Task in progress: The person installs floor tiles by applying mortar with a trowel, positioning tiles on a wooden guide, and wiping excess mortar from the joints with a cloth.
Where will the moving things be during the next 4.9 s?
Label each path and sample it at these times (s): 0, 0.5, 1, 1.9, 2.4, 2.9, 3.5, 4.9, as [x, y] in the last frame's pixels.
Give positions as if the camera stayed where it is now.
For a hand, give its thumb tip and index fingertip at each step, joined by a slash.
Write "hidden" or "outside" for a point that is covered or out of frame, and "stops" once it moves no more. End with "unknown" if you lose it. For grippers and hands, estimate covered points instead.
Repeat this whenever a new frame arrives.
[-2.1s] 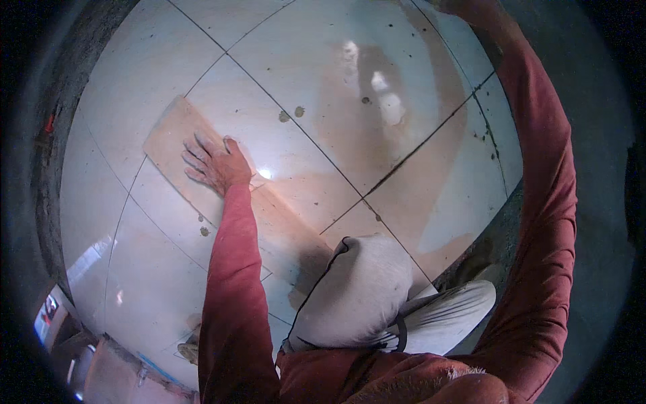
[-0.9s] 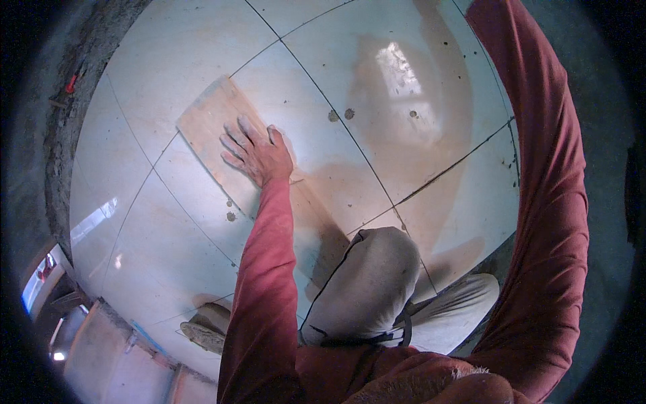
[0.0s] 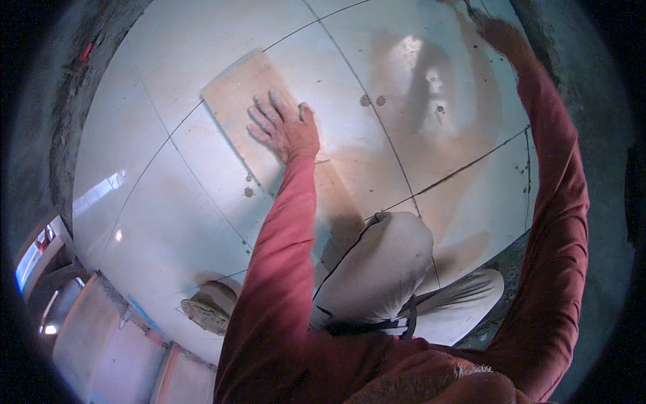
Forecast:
pointed trowel with wooden handle: [469, 8] hidden hidden hidden hidden hidden [526, 222] hidden
left hand: [305, 104]/[272, 90] [309, 105]/[274, 90] [307, 104]/[274, 90] [312, 102]/[276, 89] [304, 104]/[270, 91] [296, 101]/[260, 92] [294, 90]/[256, 83] [449, 184]/[462, 143]
right hand: [481, 26]/[479, 14] outside outside [435, 10]/[438, 6] outside [554, 143]/[562, 130] [515, 219]/[510, 212] [503, 237]/[507, 233]

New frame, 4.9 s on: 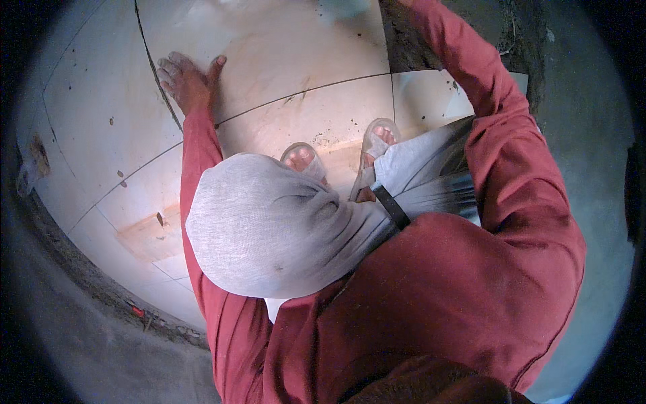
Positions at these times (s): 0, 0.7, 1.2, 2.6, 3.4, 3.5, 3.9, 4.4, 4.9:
pointed trowel with wooden handle: hidden [375, 20] [363, 37] [351, 65] stops
dark grey cloth rag: hidden [490, 102] [490, 102] outside outside outside outside [198, 57] [212, 82]
left hand: [224, 56]/[169, 52] [273, 56]/[248, 35] [281, 75]/[260, 51] [143, 155]/[132, 167] [147, 151]/[135, 164] [147, 151]/[135, 164] [148, 151]/[136, 163] [151, 150]/[138, 163] [147, 154]/[134, 166]
right hand: outside [372, 22]/[372, 8] [382, 62]/[384, 60] outside outside outside unknown

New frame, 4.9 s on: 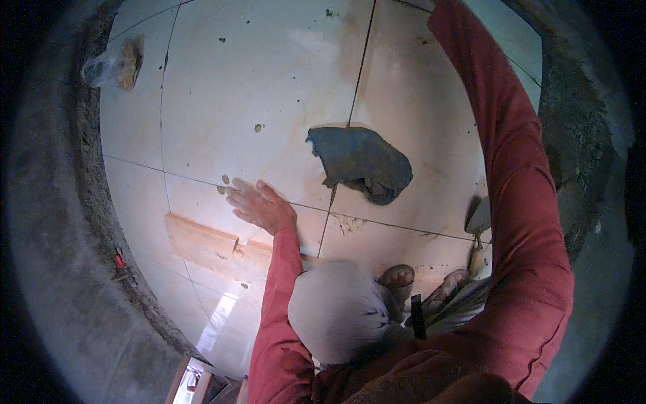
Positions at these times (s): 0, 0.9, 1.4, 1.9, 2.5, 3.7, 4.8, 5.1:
dark grey cloth rag: [361, 162] [361, 160] [393, 18] [543, 93] [369, 85] [241, 20] [192, 161] [233, 161]
left hand: [260, 183]/[235, 182] [263, 183]/[236, 181] [257, 184]/[231, 183] [265, 180]/[238, 179] [260, 185]/[235, 183] [279, 182]/[250, 179] [279, 179]/[250, 176] [278, 187]/[251, 183]
right hand: outside [369, 159]/[353, 133] [407, 25]/[404, 4] [550, 74]/[550, 69] [358, 106]/[360, 75] [204, 35]/[196, 22] [176, 159]/[165, 167] [221, 161]/[209, 169]

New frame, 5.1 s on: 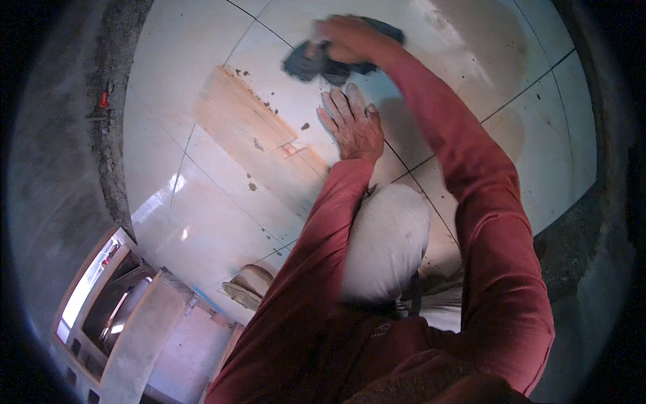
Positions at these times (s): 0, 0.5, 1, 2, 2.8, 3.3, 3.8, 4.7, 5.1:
pointed trowel with wooden handle: [481, 256] [481, 256] [481, 256] [481, 256] [484, 252] [584, 80] hidden hidden hidden
dark grey cloth rag: [335, 57] [414, 59] outside [439, 129] stops
right hand: [336, 49]/[314, 47] [420, 74]/[405, 42] outside [499, 134]/[493, 116] [472, 239]/[477, 233] [576, 132]/[589, 116] unknown

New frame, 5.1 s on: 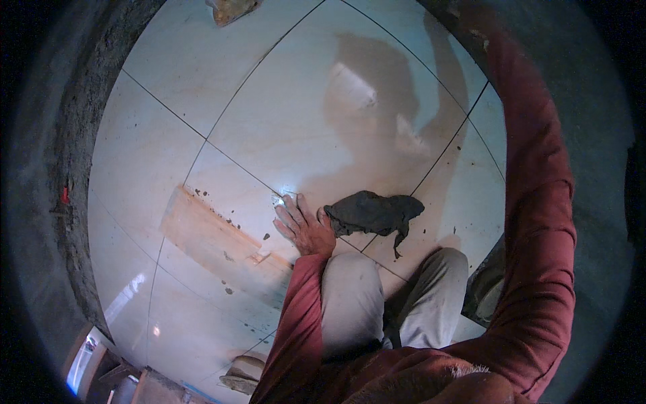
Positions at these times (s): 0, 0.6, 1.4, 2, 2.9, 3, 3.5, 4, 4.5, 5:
pointed trowel with wooden handle: hidden hidden hidden [446, 56] hidden hidden hidden [244, 171] [216, 203] [216, 203]
dark grey cloth rag: [373, 214] [373, 214] [373, 214] [373, 214] [373, 214] [373, 214] [373, 214] [373, 214] [366, 213] [275, 90]
right hand: [453, 12]/[456, 9] [445, 8]/[453, 8] [396, 12]/[401, 10] [476, 85]/[462, 60] [450, 8]/[454, 7] [437, 22]/[440, 21] [456, 14]/[457, 13] [285, 195]/[283, 177] [376, 224]/[362, 209] [249, 100]/[245, 87]

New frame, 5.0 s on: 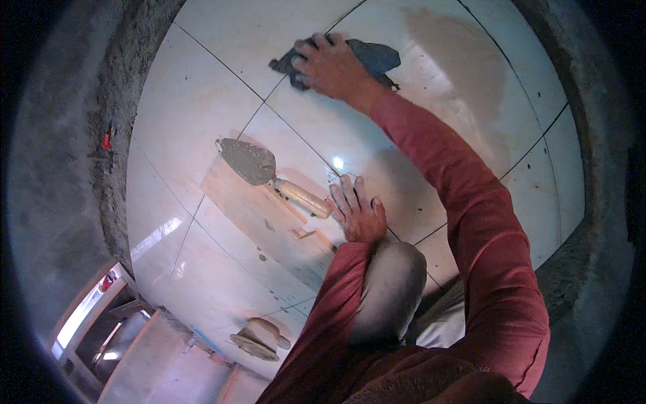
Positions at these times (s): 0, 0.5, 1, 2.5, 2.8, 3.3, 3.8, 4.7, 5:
dark grey cloth rag: [343, 63] [421, 14] [391, 14] hidden [497, 196] stops
right hand: [312, 69]/[308, 55] outside outside [382, 10]/outside [381, 32]/[396, 6] [278, 130]/[270, 101] [313, 93]/[303, 71] [280, 114]/[279, 82] [295, 110]/[292, 88]

